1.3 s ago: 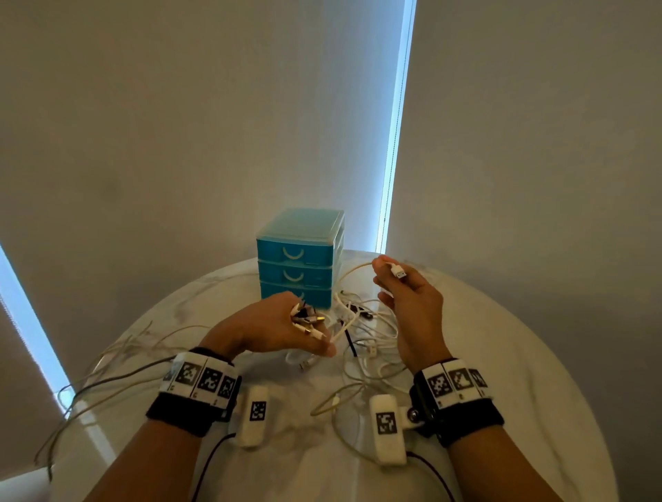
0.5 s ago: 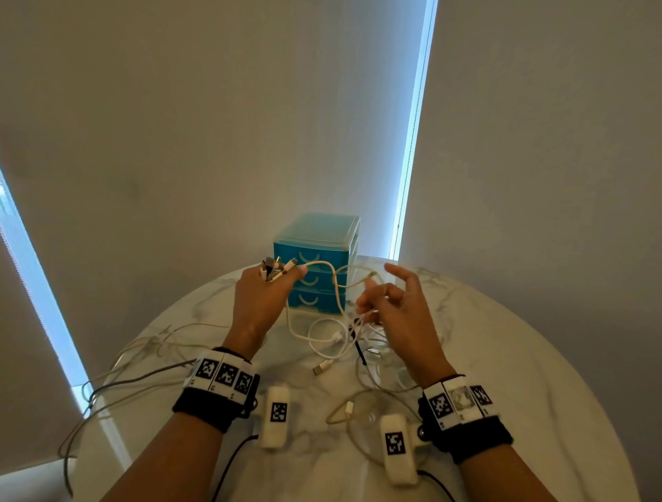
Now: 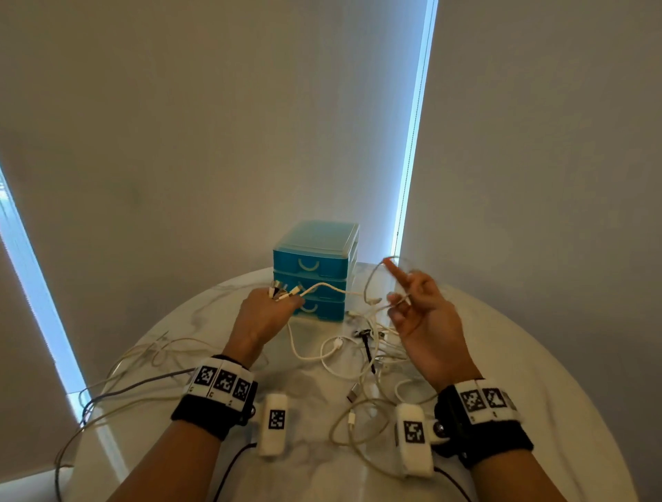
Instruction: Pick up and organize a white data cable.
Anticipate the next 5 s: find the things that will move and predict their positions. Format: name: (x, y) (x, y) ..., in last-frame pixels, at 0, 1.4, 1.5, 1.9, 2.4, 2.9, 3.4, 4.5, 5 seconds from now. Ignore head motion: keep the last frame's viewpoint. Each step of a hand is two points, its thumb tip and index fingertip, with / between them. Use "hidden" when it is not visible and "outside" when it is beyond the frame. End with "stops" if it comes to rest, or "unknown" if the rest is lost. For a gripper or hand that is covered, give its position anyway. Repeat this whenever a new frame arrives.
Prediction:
bundle of data cables: (282, 292) (275, 284) (281, 287) (294, 288) (294, 285) (297, 276) (212, 266) (226, 248) (306, 279)
white data cable: (362, 296) (356, 318) (395, 318) (333, 331) (390, 305) (353, 309) (322, 273) (309, 264) (398, 301)
left hand: (301, 298)/(298, 304) (292, 289)/(297, 294) (296, 296)/(301, 294) (311, 292)/(317, 287) (322, 279)/(326, 292) (323, 265)/(325, 274) (212, 236)/(240, 264) (256, 224)/(272, 224) (343, 275)/(346, 276)
right hand: (410, 283)/(409, 285) (373, 286)/(364, 291) (406, 269)/(402, 270) (334, 322)/(316, 336) (398, 285)/(391, 285) (358, 291)/(347, 293) (377, 302)/(365, 303) (365, 333)/(361, 335) (382, 282)/(382, 276)

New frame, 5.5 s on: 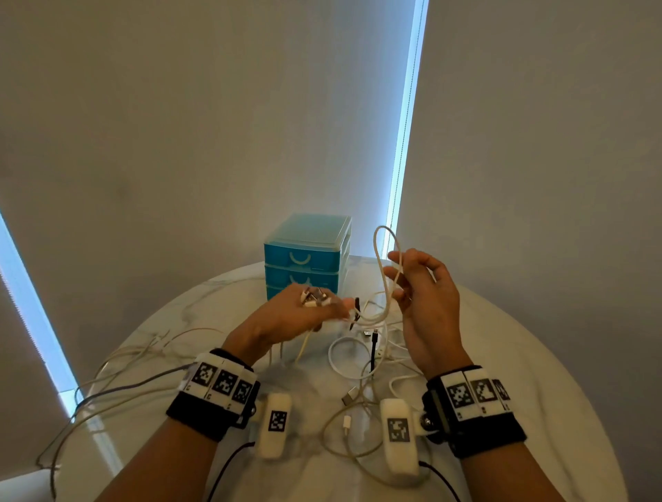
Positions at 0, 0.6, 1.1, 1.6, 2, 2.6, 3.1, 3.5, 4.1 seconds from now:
bundle of data cables: (314, 298) (262, 267) (148, 260) (84, 147) (308, 280) (316, 306) (331, 343) (285, 285) (309, 288)
white data cable: (385, 279) (312, 247) (340, 274) (144, 252) hidden hidden hidden hidden hidden
white data cable: hidden hidden (394, 359) (394, 359) (394, 359) (389, 321) (392, 302) (358, 240) (364, 292)
left hand: (350, 298)/(345, 315) (295, 258)/(294, 281) (161, 220)/(177, 240) (132, 108)/(127, 139) (344, 276)/(322, 299) (348, 307)/(330, 321) (347, 378)/(326, 369) (301, 283)/(294, 302) (325, 286)/(321, 286)
right hand: (413, 256)/(408, 254) (316, 279)/(307, 277) (468, 271)/(480, 274) (291, 256)/(275, 257) (389, 281)/(378, 275) (370, 320)/(365, 319) (415, 287)/(412, 284) (418, 314)/(417, 284) (350, 278)/(343, 291)

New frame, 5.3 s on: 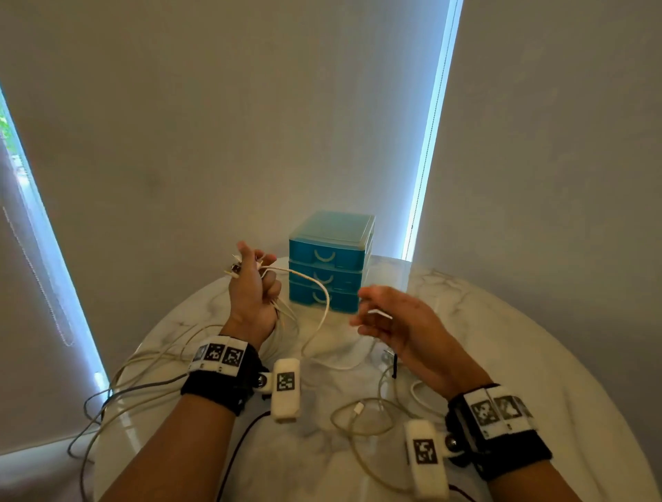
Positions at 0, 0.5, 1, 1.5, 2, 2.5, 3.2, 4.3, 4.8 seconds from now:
bundle of data cables: (240, 268) (231, 266) (334, 282) (332, 278) (270, 256) (327, 276) (239, 254) (233, 219) (221, 195)
white data cable: (323, 316) (317, 338) (362, 335) (368, 328) (328, 289) (359, 349) (323, 275) (389, 309) (120, 212)
left hand: (240, 244)/(261, 257) (223, 237)/(254, 249) (371, 285)/(365, 294) (375, 285)/(373, 287) (303, 242)/(304, 251) (365, 268)/(361, 286) (268, 229)/(277, 244) (264, 190)/(273, 216) (256, 161)/(257, 195)
right hand: (376, 289)/(360, 294) (373, 363)/(359, 349) (417, 273)/(426, 255) (424, 276)/(421, 266) (429, 280)/(428, 271) (386, 286)/(378, 294) (443, 265)/(423, 295) (551, 259)/(525, 245) (373, 249)/(353, 245)

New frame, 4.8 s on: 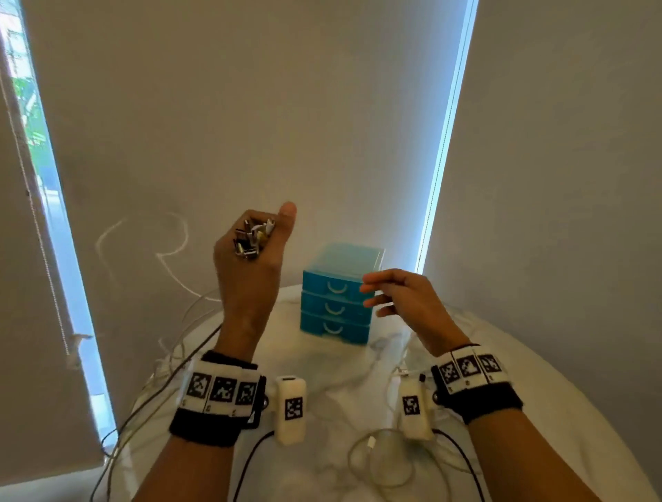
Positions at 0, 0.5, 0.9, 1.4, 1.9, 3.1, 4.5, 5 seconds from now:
bundle of data cables: (251, 237) (357, 331) (344, 331) (330, 316) (327, 315) (333, 318) (255, 303) (331, 313)
white data cable: (401, 371) (401, 371) (411, 371) (373, 304) (370, 324) (394, 375) (385, 341) (389, 345)
left hand: (286, 208)/(283, 236) (354, 286)/(371, 336) (338, 287)/(365, 334) (359, 304)/(352, 327) (356, 303)/(356, 321) (331, 282)/(353, 316) (274, 277)/(279, 297) (367, 312)/(367, 318)
right hand: (387, 286)/(367, 281) (412, 342)/(419, 341) (394, 376)/(415, 363) (404, 314)/(392, 310) (365, 359)/(375, 333) (460, 302)/(455, 296) (414, 345)/(421, 351) (384, 338)/(376, 329)

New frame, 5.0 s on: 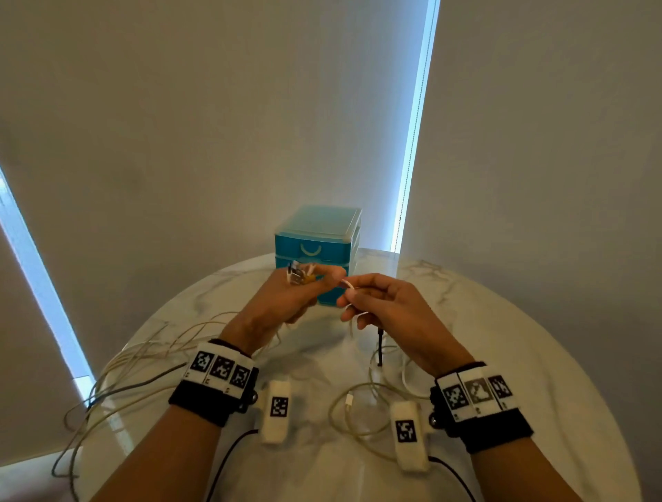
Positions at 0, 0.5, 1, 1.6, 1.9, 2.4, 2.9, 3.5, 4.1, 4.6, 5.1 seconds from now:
bundle of data cables: (299, 272) (254, 257) (294, 268) (199, 258) (187, 261) (253, 255) (315, 288) (291, 271) (298, 279) (218, 250) (199, 254)
white data cable: (350, 295) (331, 279) (346, 268) (308, 264) (305, 274) (339, 308) (343, 300) (342, 275) (344, 274) (324, 277) (141, 303)
off-white cable with black tie: (367, 409) (367, 409) (367, 409) (375, 389) (381, 388) (403, 375) (399, 366) (406, 362) stops
left hand: (336, 268)/(338, 275) (283, 240)/(287, 249) (324, 255)/(327, 244) (215, 226)/(232, 232) (196, 229)/(216, 231) (282, 238)/(287, 244) (353, 291)/(349, 292) (328, 269)/(326, 280) (331, 285)/(326, 291) (235, 222)/(250, 245) (213, 225)/(226, 245)
right hand: (355, 293)/(347, 285) (358, 317)/(369, 327) (379, 272)/(376, 273) (382, 303)/(389, 316) (388, 320)/(380, 323) (404, 307)/(390, 286) (377, 302)/(374, 279) (377, 249)/(366, 289) (406, 259)/(403, 257) (465, 215)/(458, 203) (347, 237)/(323, 232)

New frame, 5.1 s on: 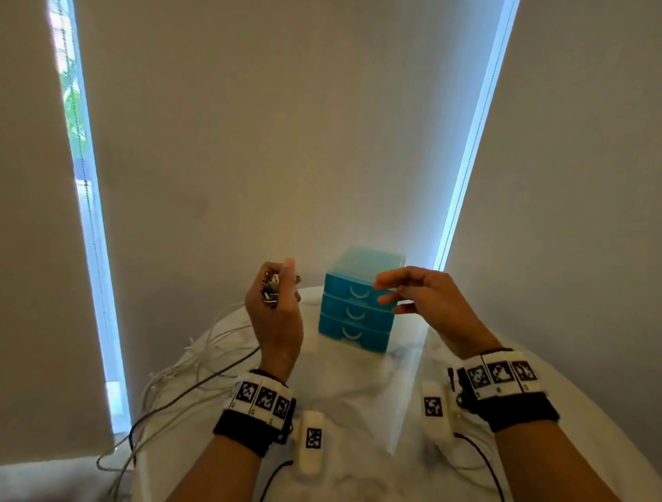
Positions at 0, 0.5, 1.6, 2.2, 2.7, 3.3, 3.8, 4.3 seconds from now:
bundle of data cables: (270, 289) (359, 330) (358, 330) (377, 380) (345, 313) (330, 308) (346, 325) (359, 317)
off-white cable with black tie: (457, 430) (457, 430) (465, 419) (461, 393) (414, 339) (422, 330) (421, 337) (429, 345)
left hand: (286, 263)/(295, 284) (393, 334)/(368, 349) (394, 332)/(368, 349) (411, 424)/(416, 407) (380, 304)/(368, 331) (357, 296)/(353, 324) (369, 328)/(364, 350) (392, 307)/(380, 337)
right hand: (405, 289)/(382, 281) (450, 397)/(458, 397) (452, 363)/(448, 356) (483, 304)/(464, 290) (437, 347)/(431, 342) (484, 306)/(455, 333) (508, 341)/(498, 329) (372, 366)/(361, 386)

